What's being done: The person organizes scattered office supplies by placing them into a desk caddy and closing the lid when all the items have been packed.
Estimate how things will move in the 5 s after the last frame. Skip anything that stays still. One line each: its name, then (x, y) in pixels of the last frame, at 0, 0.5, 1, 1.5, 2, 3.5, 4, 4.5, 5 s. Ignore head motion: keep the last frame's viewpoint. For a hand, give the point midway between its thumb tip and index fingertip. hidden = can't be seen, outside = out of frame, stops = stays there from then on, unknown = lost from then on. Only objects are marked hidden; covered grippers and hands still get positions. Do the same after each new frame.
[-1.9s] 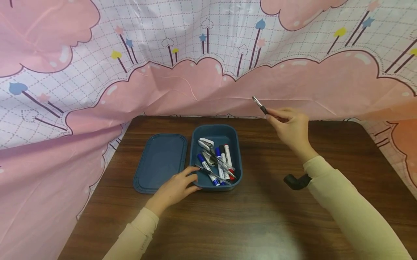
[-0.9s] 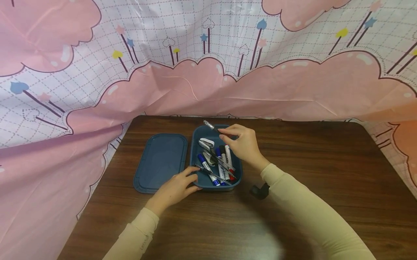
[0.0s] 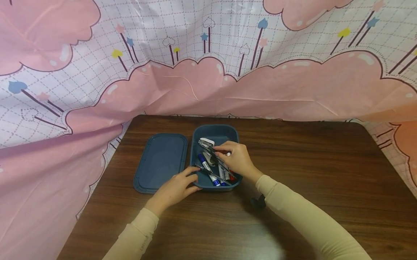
black and clear pen: (214, 149) (214, 153) (212, 163) (212, 168) stops
right hand: (217, 151) (216, 154) (217, 157) (217, 157) (216, 157) (219, 150) (229, 148) (235, 148) (238, 148)

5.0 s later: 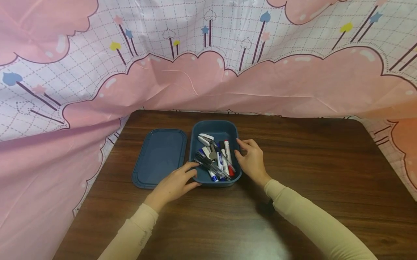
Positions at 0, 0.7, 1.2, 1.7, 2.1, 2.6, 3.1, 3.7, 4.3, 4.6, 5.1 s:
left hand: (202, 181) (201, 180) (202, 179) (201, 179) (202, 173) (180, 152) (150, 159) (152, 162) (152, 166) stops

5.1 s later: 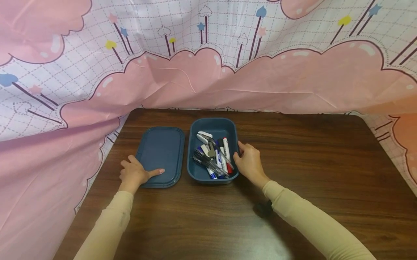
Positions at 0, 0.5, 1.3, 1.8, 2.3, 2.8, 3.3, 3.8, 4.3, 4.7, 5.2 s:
blue plastic lid: (160, 156) (161, 152) (163, 137) (176, 128) (180, 128) (183, 124) (189, 137) (194, 137) (201, 137) (212, 145) (213, 146)
left hand: (151, 165) (155, 153) (153, 140) (165, 132) (173, 132) (183, 133) (196, 142) (209, 143) (218, 154) (195, 144) (191, 149)
right hand: (239, 146) (239, 146) (239, 147) (239, 146) (239, 146) (238, 146) (236, 144) (216, 137) (224, 138) (232, 139) (233, 138)

